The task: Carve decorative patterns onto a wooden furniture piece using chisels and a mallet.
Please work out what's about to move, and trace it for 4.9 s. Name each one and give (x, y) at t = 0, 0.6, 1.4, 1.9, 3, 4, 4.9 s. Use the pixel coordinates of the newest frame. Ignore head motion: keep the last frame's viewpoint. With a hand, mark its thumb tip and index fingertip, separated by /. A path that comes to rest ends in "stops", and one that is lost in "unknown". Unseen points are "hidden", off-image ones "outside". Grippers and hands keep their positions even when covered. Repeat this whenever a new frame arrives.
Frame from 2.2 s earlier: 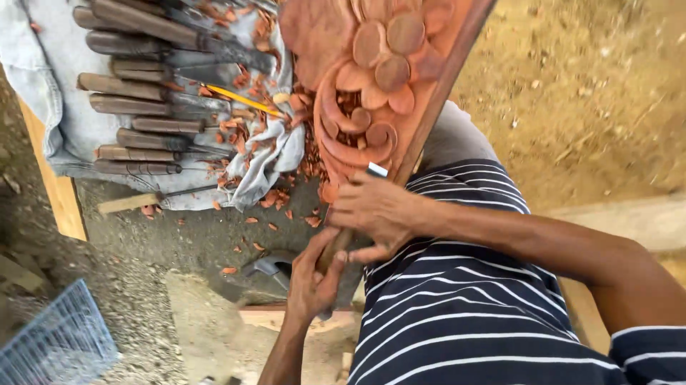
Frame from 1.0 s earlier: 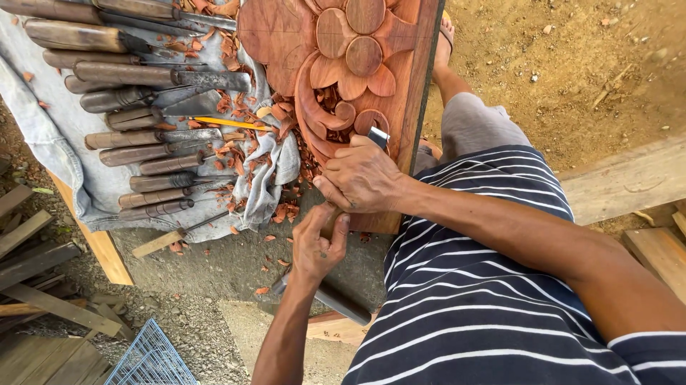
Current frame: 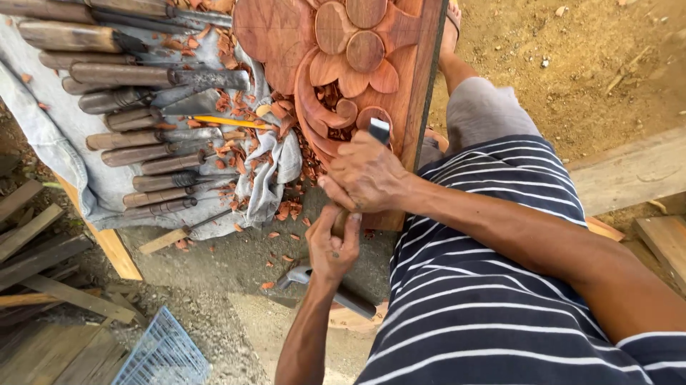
wide chisel with wooden handle: (357, 184) (357, 192) (366, 181) (375, 188) (386, 172) (372, 186) (370, 177)
left hand: (355, 211)/(348, 209) (356, 220)/(349, 209) (373, 216)/(364, 207) (381, 230)/(365, 214) (409, 232)/(399, 236) (382, 215)/(371, 203) (382, 215)/(373, 200)
right hand: (324, 185)/(348, 186) (328, 203)/(350, 194) (335, 194)/(360, 193) (345, 199)/(373, 191) (355, 194)/(384, 180) (343, 198)/(367, 191) (346, 196)/(373, 188)

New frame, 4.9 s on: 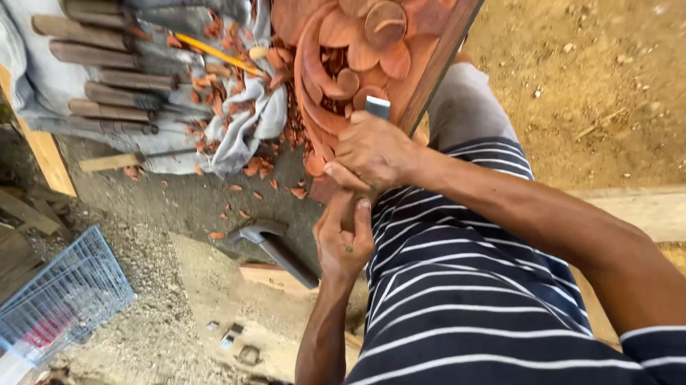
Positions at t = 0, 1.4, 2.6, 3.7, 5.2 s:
wide chisel with wooden handle: (360, 165) (441, 173) (453, 138) (439, 139) (450, 143)
left hand: (361, 205)/(357, 188) (420, 221)/(406, 187) (494, 140)/(491, 122) (483, 131)/(473, 118) (495, 143)/(475, 141)
right hand: (331, 177)/(359, 176) (436, 206)/(440, 180) (475, 168)/(456, 142) (449, 163)/(446, 146) (459, 163)/(457, 147)

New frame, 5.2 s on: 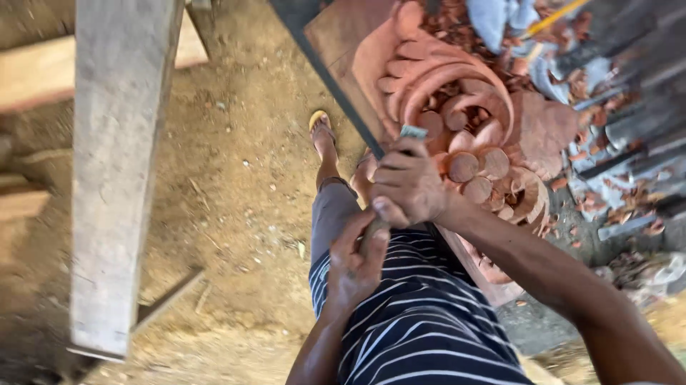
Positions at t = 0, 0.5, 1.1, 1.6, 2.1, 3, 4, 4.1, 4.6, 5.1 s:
wide chisel with wooden handle: (389, 195) (389, 214) (394, 151) (390, 152) (404, 164) (404, 169) (406, 184) (389, 194) (389, 135) (402, 124)
left hand: (380, 230)/(379, 211) (378, 251)/(380, 222) (371, 174)/(376, 156) (367, 174)/(369, 159) (375, 190)/(373, 171) (384, 193)/(377, 176) (390, 216)/(368, 196) (384, 220)/(367, 177) (359, 154)/(376, 121) (369, 131)/(381, 123)
right hand: (374, 199)/(378, 195) (364, 213)/(381, 217) (391, 136)/(389, 152) (389, 138)/(388, 155) (403, 144)/(400, 160) (409, 151)/(407, 170) (402, 169)/(404, 181) (384, 182)/(385, 190) (384, 108)/(379, 127) (414, 94)/(397, 117)

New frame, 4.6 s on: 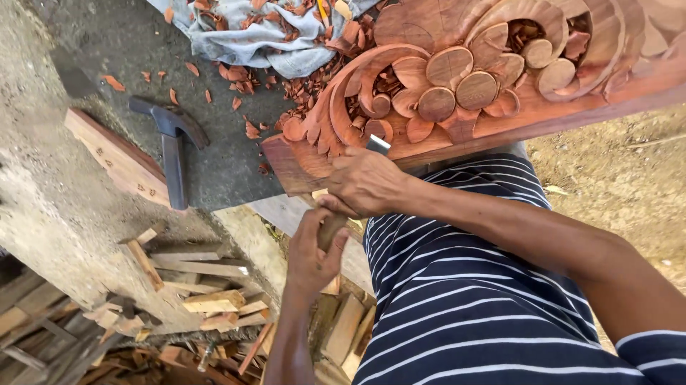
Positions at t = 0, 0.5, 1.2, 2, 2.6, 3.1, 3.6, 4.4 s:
wide chisel with wooden handle: (348, 196) (346, 181) (354, 176) (359, 194) (367, 189) (368, 187) (367, 194) (368, 186)
left hand: (347, 228)/(328, 209) (339, 210)/(337, 199) (349, 211)/(348, 198) (359, 226)/(351, 208) (370, 214)/(364, 206) (375, 215)/(369, 206) (364, 241)/(356, 226) (377, 218)/(368, 205)
right hand: (320, 204)/(345, 195) (320, 177)/(342, 179) (329, 171)/(350, 179) (333, 203)/(351, 197) (338, 195)/(360, 191) (340, 195)/(360, 192) (339, 188)/(364, 188) (341, 194)/(365, 190)

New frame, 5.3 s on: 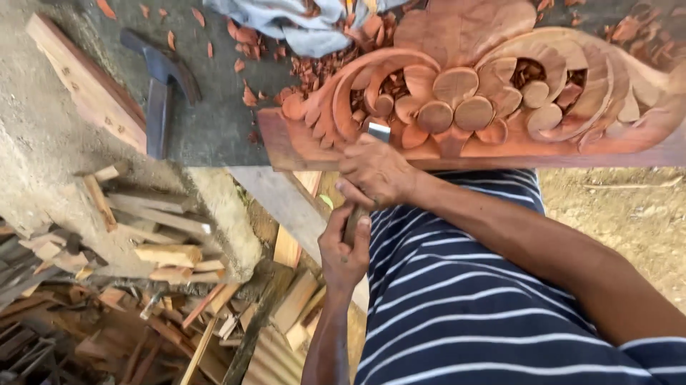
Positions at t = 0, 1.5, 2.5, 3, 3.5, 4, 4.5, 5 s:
wide chisel with wooden handle: (362, 187) (357, 188) (353, 189) (352, 188) (350, 188) (355, 184) (351, 186) (368, 216)
left hand: (362, 221)/(356, 204) (357, 220)/(350, 201) (350, 217)/(344, 200) (350, 217)/(346, 199) (345, 217)/(339, 198) (351, 215)/(345, 198) (352, 217)/(346, 198) (377, 240)/(378, 223)
right hand: (338, 190)/(360, 191) (336, 185)/(354, 187) (330, 187)/(348, 187) (328, 185)/(349, 188) (326, 188)/(348, 190) (327, 183)/(348, 186) (329, 189)/(351, 188) (352, 231)/(373, 213)

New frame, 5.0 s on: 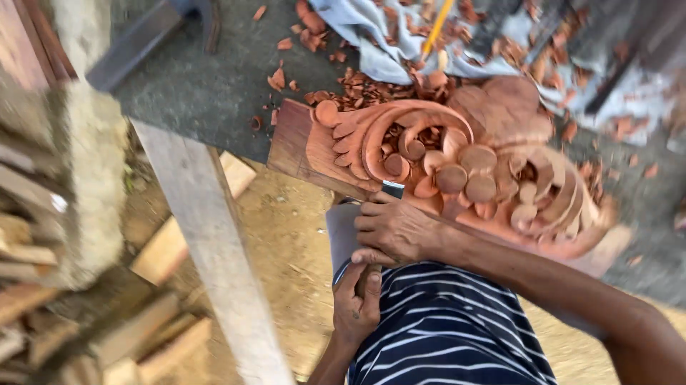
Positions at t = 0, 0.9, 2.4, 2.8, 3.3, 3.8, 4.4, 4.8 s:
wide chisel with wooden handle: (374, 241) (401, 228) (394, 220) (397, 229) (391, 225) (389, 224) (382, 226) (402, 234)
left hand: (378, 269)/(378, 251) (411, 254)/(409, 246) (407, 249)/(405, 243) (391, 287)/(394, 279) (386, 302)/(403, 302) (378, 290)/(387, 302) (372, 279)/(377, 298) (405, 265)/(395, 254)
right hand: (358, 252)/(379, 240) (383, 247)/(399, 234) (373, 236)/(384, 229) (372, 229)/(385, 225) (369, 227)/(383, 223) (364, 226)/(378, 223) (364, 225)/(364, 222) (386, 246)/(401, 236)

